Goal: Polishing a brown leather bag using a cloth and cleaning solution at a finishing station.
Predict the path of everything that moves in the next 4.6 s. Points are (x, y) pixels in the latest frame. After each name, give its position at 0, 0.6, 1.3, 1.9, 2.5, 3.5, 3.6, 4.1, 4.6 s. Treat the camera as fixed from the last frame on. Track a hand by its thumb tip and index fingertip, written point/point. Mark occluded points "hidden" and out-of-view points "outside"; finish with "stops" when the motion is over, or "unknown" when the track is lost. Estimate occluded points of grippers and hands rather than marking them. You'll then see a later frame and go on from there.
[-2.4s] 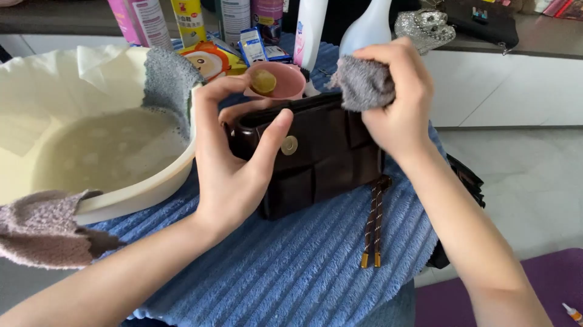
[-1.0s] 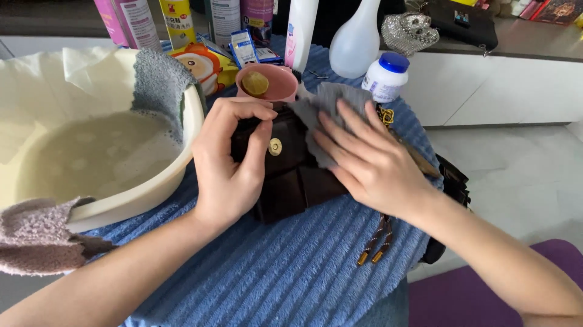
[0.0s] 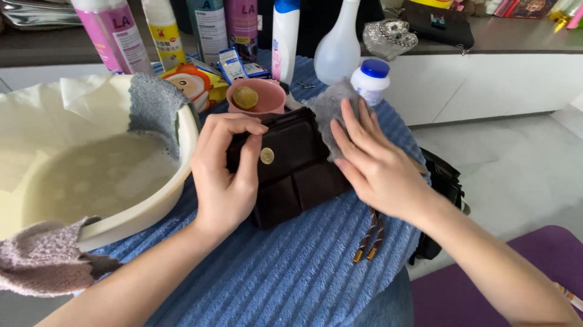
dark brown woven leather bag: (293, 167) (300, 154) (299, 160) (305, 154) (292, 171) (301, 165) (304, 164) (318, 179) (318, 179)
grey and pink polishing cloth: (335, 114) (312, 160) (357, 157) (286, 170) (301, 109) (312, 151) (323, 162) (414, 183) (380, 170)
left hand: (250, 131)/(259, 134) (251, 133)/(263, 132) (257, 135)/(266, 136) (251, 132)/(259, 133) (241, 145)/(248, 105) (294, 161)/(274, 131) (303, 178)/(273, 133) (288, 239)/(268, 197) (299, 226)/(273, 195)
right hand: (336, 161)/(331, 123) (283, 223)/(275, 193) (330, 220)/(346, 154) (270, 261)/(248, 215) (307, 138)/(291, 121) (346, 175)/(326, 167) (354, 183)/(337, 176) (419, 147)/(420, 141) (357, 176)/(355, 152)

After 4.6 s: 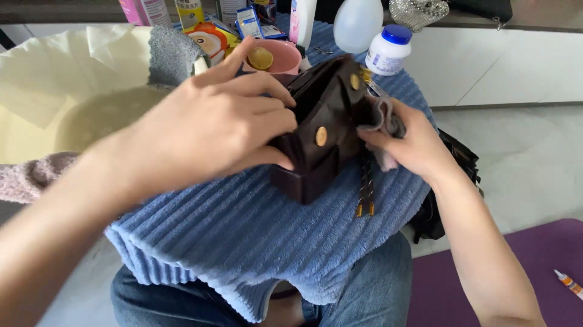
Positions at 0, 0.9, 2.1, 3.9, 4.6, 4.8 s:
dark brown woven leather bag: (321, 129) (291, 150) (290, 118) (297, 93) (282, 91) (283, 93)
grey and pink polishing cloth: (384, 129) (354, 89) (347, 64) (356, 46) (325, 43) (331, 33)
left hand: (296, 162)/(273, 131) (355, 78)/(325, 102) (325, 76)/(305, 92) (307, 49)/(304, 74) (319, 60)/(290, 89) (312, 56)/(330, 70)
right hand: (361, 133)/(362, 111) (326, 175)/(375, 81) (338, 13)/(352, 52) (365, 50)/(358, 13) (351, 45)/(322, 21) (352, 37)/(330, 9)

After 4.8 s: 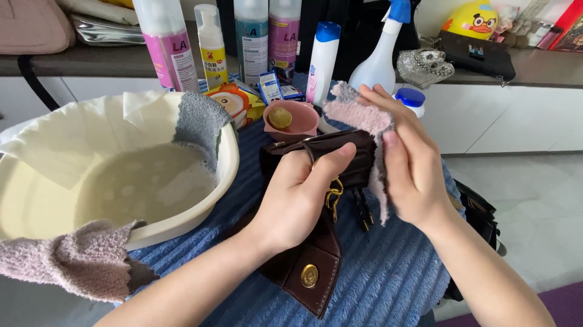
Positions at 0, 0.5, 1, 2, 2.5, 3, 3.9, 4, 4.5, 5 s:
dark brown woven leather bag: (317, 177) (322, 172) (324, 171) (306, 139) (303, 139) (316, 128) (306, 170) (295, 169) (301, 154) (295, 167)
grey and pink polishing cloth: (366, 123) (383, 116) (386, 112) (382, 170) (416, 144) (419, 144) (305, 86) (309, 91) (333, 185) (289, 128)
left hand: (349, 147)/(365, 156) (337, 142)/(326, 170) (336, 143)/(334, 167) (240, 132)/(275, 122) (225, 129)/(260, 115) (218, 116)/(244, 94) (259, 119)/(294, 98) (254, 119)/(286, 103) (242, 116)/(264, 101) (242, 119)/(262, 102)
right hand: (389, 130)/(364, 100) (393, 165)/(403, 119) (402, 104)/(380, 90) (383, 140)/(356, 119) (397, 143)/(398, 150) (424, 117)/(411, 91) (323, 153)/(296, 107) (298, 171)/(280, 117) (355, 203)/(319, 211) (314, 172)/(320, 107)

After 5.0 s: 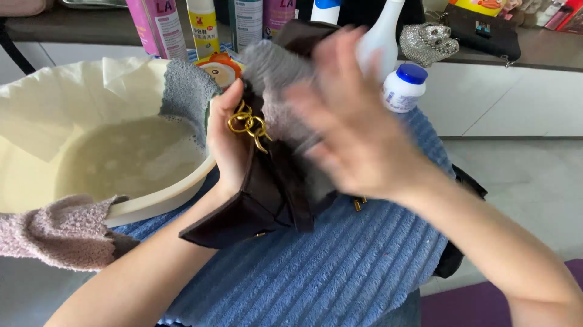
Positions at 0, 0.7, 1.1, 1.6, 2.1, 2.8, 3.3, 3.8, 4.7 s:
dark brown woven leather bag: (291, 141) (305, 132) (307, 132) (293, 129) (308, 135) (295, 142) (315, 144) (305, 145) (305, 192)
grey and pink polishing cloth: (287, 95) (342, 164) (398, 71) (348, 129) (419, 45) (355, 131) (384, 152) (378, 140) (384, 137)
left hand: (236, 87)/(258, 68) (240, 93)/(262, 80) (242, 87)/(268, 75) (235, 86)/(262, 72) (244, 89)/(271, 73) (241, 111)/(260, 93) (277, 139)/(299, 120) (237, 89)/(285, 81) (210, 248)/(264, 252)
right hand: (312, 144)/(321, 71) (368, 175)/(341, 167) (416, 64)/(409, 29) (336, 175)/(300, 163) (446, 78)/(470, 17) (357, 140)/(355, 100) (374, 106)/(363, 104) (361, 114)/(352, 117) (384, 120)/(353, 126)

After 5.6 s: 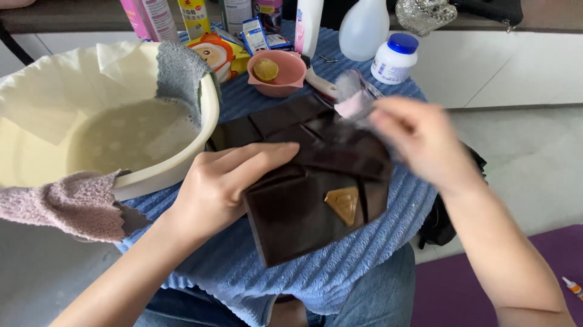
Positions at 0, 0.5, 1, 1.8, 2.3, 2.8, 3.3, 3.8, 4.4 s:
dark brown woven leather bag: (305, 173) (298, 166) (290, 164) (279, 172) (285, 171) (281, 185) (289, 187) (290, 184) (297, 205)
grey and pink polishing cloth: (353, 111) (292, 131) (346, 139) (225, 182) (255, 192) (314, 208) (365, 196) (398, 160) (357, 132)
left hand: (278, 173)/(291, 151) (276, 147)/(269, 170) (286, 153)/(299, 152) (220, 200)/(213, 201) (231, 207)/(228, 192) (285, 226)/(253, 217) (277, 228)/(255, 214) (261, 223)/(241, 208) (345, 78)/(291, 114)
right hand: (377, 115)/(364, 114) (304, 204)/(284, 147) (362, 192)/(350, 184) (243, 219)/(239, 221) (245, 217)/(235, 177) (294, 203)/(286, 192) (368, 179)/(375, 188) (403, 134)/(407, 144) (353, 100)/(361, 106)

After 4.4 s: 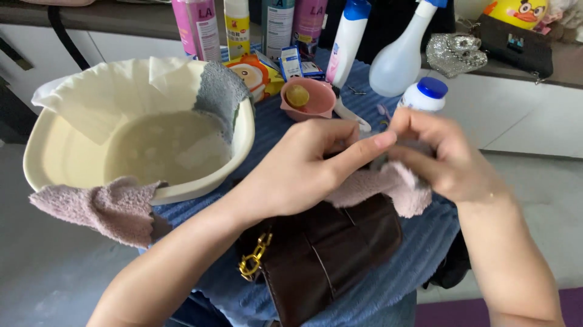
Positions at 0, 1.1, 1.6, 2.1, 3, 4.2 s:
dark brown woven leather bag: (319, 241) (308, 223) (325, 190) (337, 151) (363, 152) (343, 167)
grey and pink polishing cloth: (387, 182) (389, 185) (450, 98) (425, 85) (430, 108) (347, 120)
left hand: (388, 141)/(331, 163) (324, 84)/(283, 122) (330, 124)/(331, 84) (263, 180)/(316, 179) (389, 122)/(378, 95) (306, 66)/(314, 88)
right hand: (388, 152)/(394, 157) (411, 182)/(406, 175) (473, 108)/(454, 75) (444, 80)/(430, 66) (439, 102)/(427, 97) (341, 167)/(322, 157)

